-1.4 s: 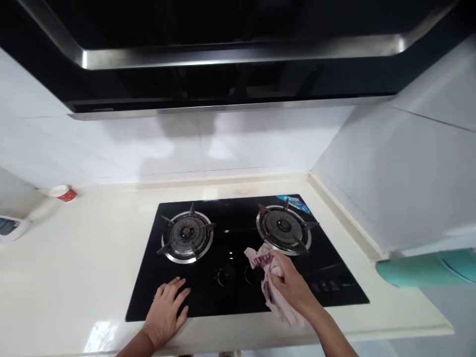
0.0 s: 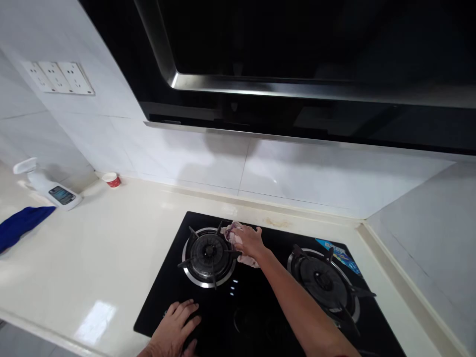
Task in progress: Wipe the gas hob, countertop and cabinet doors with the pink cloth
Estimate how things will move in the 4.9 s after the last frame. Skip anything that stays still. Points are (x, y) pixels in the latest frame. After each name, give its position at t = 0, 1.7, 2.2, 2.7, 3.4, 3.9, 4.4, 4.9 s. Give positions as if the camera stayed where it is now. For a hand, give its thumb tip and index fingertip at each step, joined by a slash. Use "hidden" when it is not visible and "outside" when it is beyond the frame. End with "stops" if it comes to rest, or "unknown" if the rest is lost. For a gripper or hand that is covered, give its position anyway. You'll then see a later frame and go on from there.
pink cloth: (239, 243) (316, 237) (280, 233) (244, 238) (259, 274) (241, 283) (255, 288) (230, 299)
right hand: (238, 245)/(233, 230) (317, 240)/(319, 231) (288, 243)/(279, 234) (247, 251)/(243, 238) (265, 260)/(264, 249) (246, 293)/(239, 284) (264, 275)/(258, 271) (226, 290)/(237, 278)

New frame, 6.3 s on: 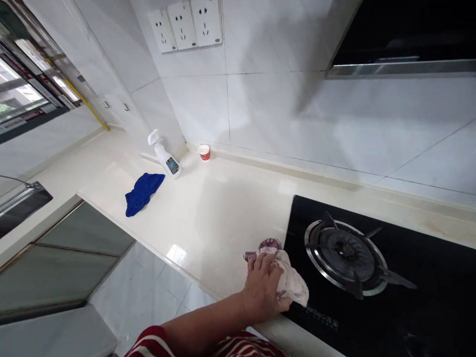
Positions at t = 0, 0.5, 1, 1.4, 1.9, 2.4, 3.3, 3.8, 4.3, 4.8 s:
pink cloth: (280, 273) (269, 230) (275, 214) (243, 263) (244, 210) (215, 258) (264, 229) (238, 285) (221, 272) (207, 234)
left hand: (287, 299)/(283, 268) (279, 245)/(280, 232) (284, 225)/(285, 216) (250, 287)/(254, 275) (253, 233)/(249, 222) (218, 272)/(222, 261) (274, 242)/(275, 232) (247, 315)/(250, 301) (227, 289)/(229, 276) (216, 240)/(216, 231)

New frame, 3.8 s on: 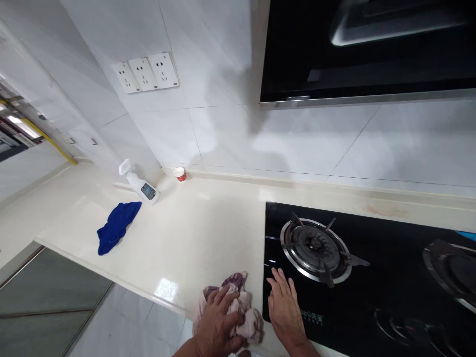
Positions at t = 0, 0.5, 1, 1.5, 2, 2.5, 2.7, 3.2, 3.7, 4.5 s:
pink cloth: (229, 308) (211, 298) (192, 258) (221, 275) (233, 245) (198, 216) (176, 235) (237, 275) (242, 286) (210, 267)
left hand: (242, 341)/(243, 323) (219, 316)/(220, 301) (202, 263)/(201, 253) (228, 289)/(230, 276) (243, 253)/(243, 240) (206, 214)/(204, 207) (184, 234)/(183, 228) (245, 289)/(249, 274) (199, 280)/(200, 267) (189, 280)/(193, 262)
right hand: (274, 295)/(267, 281) (273, 294)/(267, 282) (272, 293)/(266, 280) (272, 295)/(265, 278) (271, 295)/(263, 278) (271, 292)/(264, 277) (270, 292)/(264, 278) (269, 292)/(264, 278) (270, 292)/(272, 274) (200, 276)/(203, 255)

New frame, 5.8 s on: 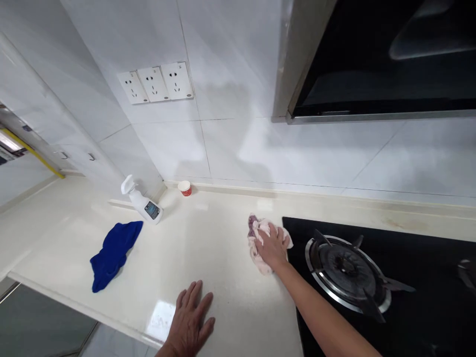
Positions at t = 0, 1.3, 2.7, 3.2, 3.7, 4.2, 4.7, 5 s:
pink cloth: (268, 242) (269, 296) (265, 282) (236, 271) (182, 318) (269, 344) (215, 332) (189, 319)
left hand: (207, 316)/(211, 295) (205, 314)/(207, 292) (204, 313)/(205, 292) (170, 326)/(172, 305) (158, 313)/(153, 293) (175, 302)/(171, 290) (175, 301)/(173, 288) (163, 295)/(171, 287)
right hand: (258, 240)/(259, 232) (274, 322)/(267, 306) (264, 302)/(257, 291) (237, 291)/(230, 277) (182, 342)/(177, 320) outside outside/(194, 352) (165, 352)/(165, 333)

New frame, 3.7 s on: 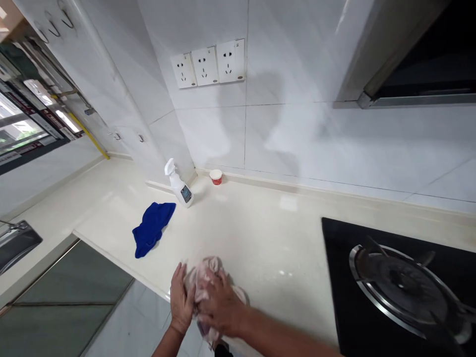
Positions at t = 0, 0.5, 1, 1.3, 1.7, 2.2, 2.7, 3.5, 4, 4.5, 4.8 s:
pink cloth: (213, 294) (304, 337) (244, 313) (217, 296) (281, 336) outside outside outside outside (342, 347) outside
left hand: (192, 284)/(187, 266) (205, 278)/(202, 267) (205, 277)/(203, 266) (195, 270)/(201, 264) (234, 300)/(238, 285) (312, 346)/(314, 331) (308, 341)/(306, 320) (309, 342)/(310, 325) (306, 341)/(312, 328) (303, 342)/(307, 323) (304, 342)/(307, 324)
right hand: (214, 314)/(210, 294) outside outside/(224, 325) (196, 319)/(196, 303) outside/(266, 342) outside outside outside outside (327, 343)/(320, 325) outside

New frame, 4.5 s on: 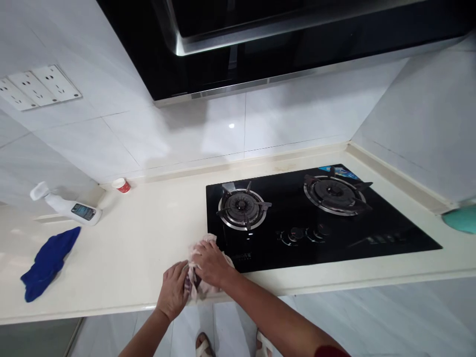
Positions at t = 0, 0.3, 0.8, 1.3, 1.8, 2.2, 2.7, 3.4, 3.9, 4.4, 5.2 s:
pink cloth: (206, 268) (222, 274) (288, 272) (210, 277) (185, 246) (191, 245) (196, 247) (191, 246) (195, 225) (149, 231) (185, 230)
left hand: (188, 281)/(191, 267) (189, 280)/(192, 267) (188, 280)/(192, 267) (186, 282)/(190, 265) (180, 279)/(177, 262) (206, 257)/(200, 238) (207, 258)/(205, 241) (200, 256)/(198, 239) (201, 229)/(201, 215) (152, 228)/(150, 219) (194, 235)/(192, 223)
right hand: (195, 271)/(194, 262) (224, 283)/(220, 271) (288, 284)/(283, 273) (200, 282)/(199, 272) (186, 252)/(182, 240) (217, 265)/(214, 250) stops

